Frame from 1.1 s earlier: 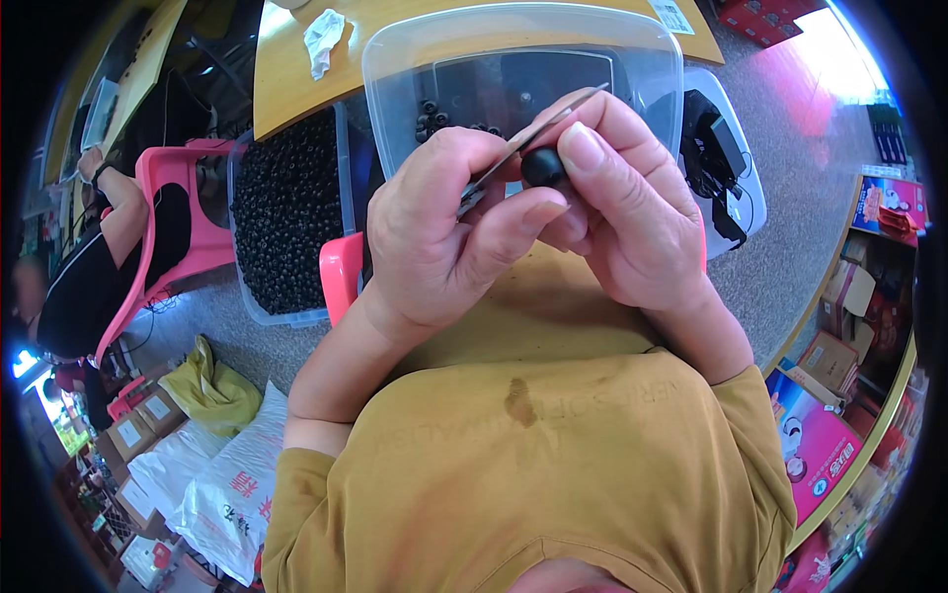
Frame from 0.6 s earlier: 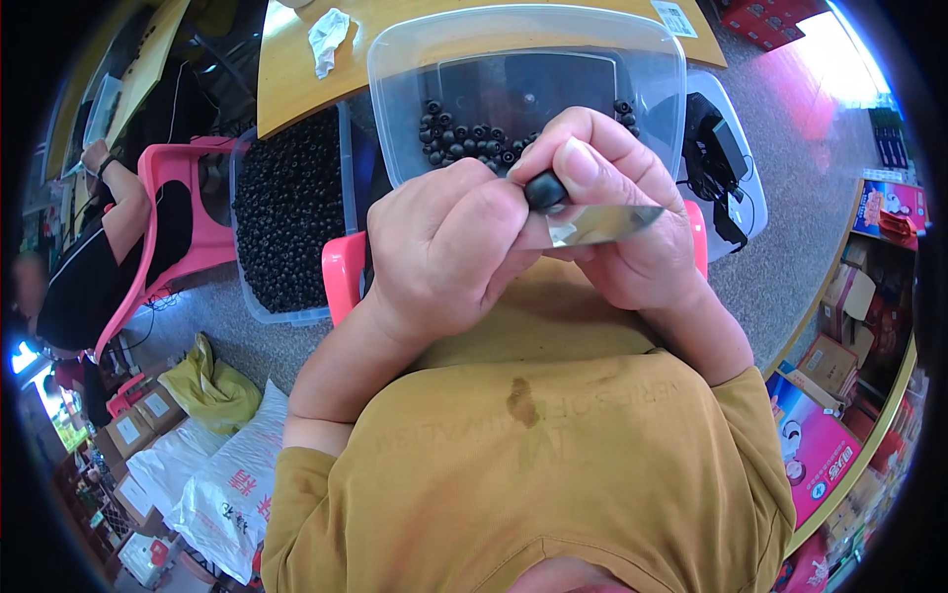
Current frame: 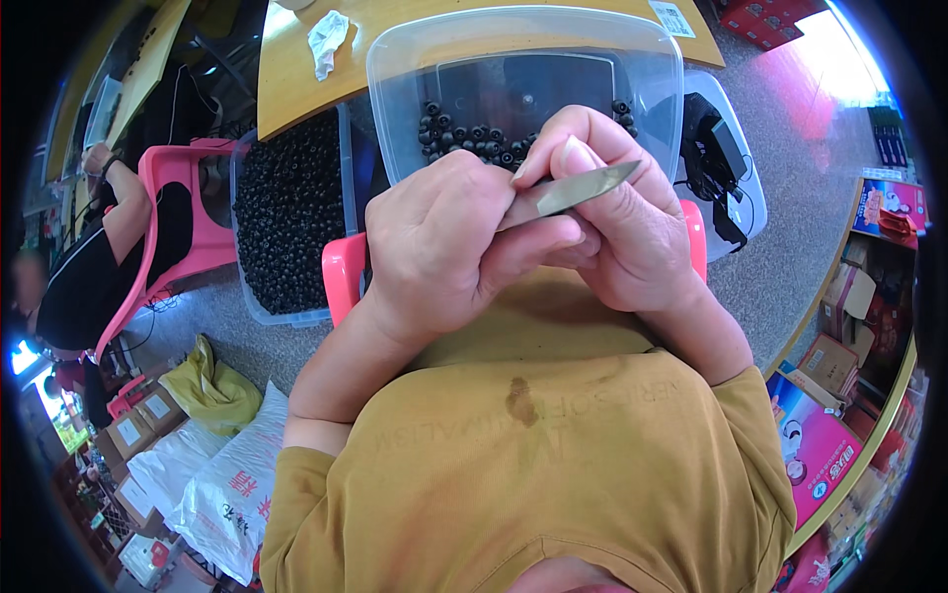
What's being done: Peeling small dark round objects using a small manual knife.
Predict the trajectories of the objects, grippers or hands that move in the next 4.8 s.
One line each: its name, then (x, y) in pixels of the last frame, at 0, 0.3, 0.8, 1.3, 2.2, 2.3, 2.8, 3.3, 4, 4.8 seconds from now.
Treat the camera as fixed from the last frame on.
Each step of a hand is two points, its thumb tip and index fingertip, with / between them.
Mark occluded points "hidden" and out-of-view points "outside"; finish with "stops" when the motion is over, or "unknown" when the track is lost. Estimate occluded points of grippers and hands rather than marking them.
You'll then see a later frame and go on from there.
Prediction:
small steel knife: (545, 200) (550, 213) (533, 237) (532, 246) (534, 237) (536, 246) (523, 226) (528, 242) (523, 221) (528, 241)
small black round bead: (544, 184) (545, 187) (539, 211) (533, 216) (525, 208) (524, 210) (519, 208) (517, 212) (519, 200) (518, 209)
left hand: (568, 223)/(509, 213) (547, 213)/(501, 218) (547, 228)/(500, 221) (556, 238)/(498, 221) (541, 228)/(496, 223) (529, 227)/(494, 227) (545, 232)/(493, 224) (534, 230)/(490, 232) (553, 225)/(496, 226) (542, 233)/(486, 234)
right hand: (578, 133)/(530, 179) (573, 136)/(537, 179) (571, 154)/(536, 198) (564, 162)/(528, 196) (550, 184)/(519, 184) (549, 185)/(518, 184) (563, 173)/(509, 192) (555, 164)/(517, 185) (549, 158)/(517, 182) (550, 158)/(521, 190)

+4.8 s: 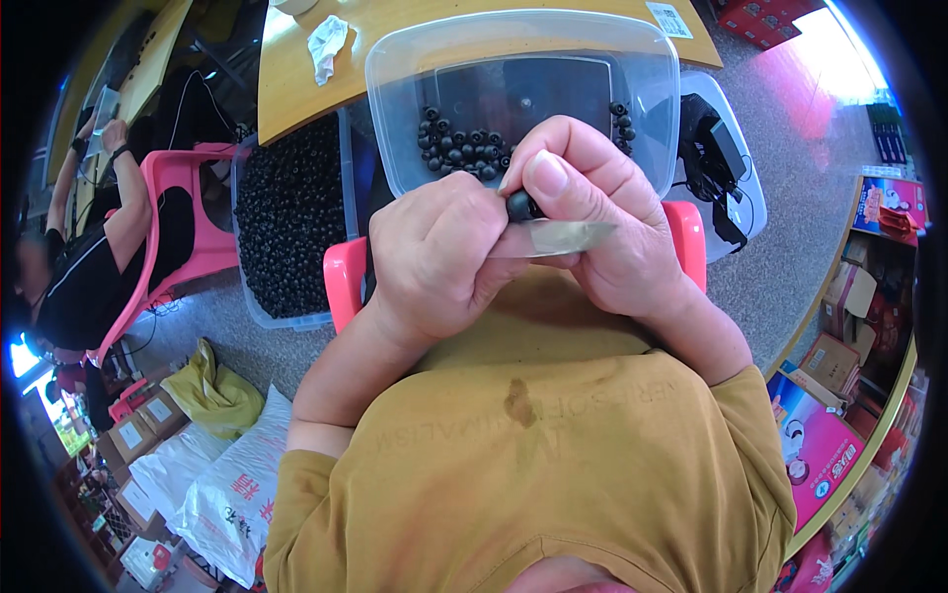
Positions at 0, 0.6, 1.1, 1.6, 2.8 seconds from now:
small steel knife: (530, 239) (531, 247) (529, 254) (536, 261) (536, 265)
left hand: (544, 231)/(490, 231) (522, 225)/(491, 227) (510, 213)/(489, 215) (521, 224)/(494, 225) (525, 229)/(492, 235)
right hand: (552, 156)/(524, 187) (551, 161)/(523, 200) (550, 174)/(529, 185) (557, 168)/(532, 185) (536, 166)/(521, 191)

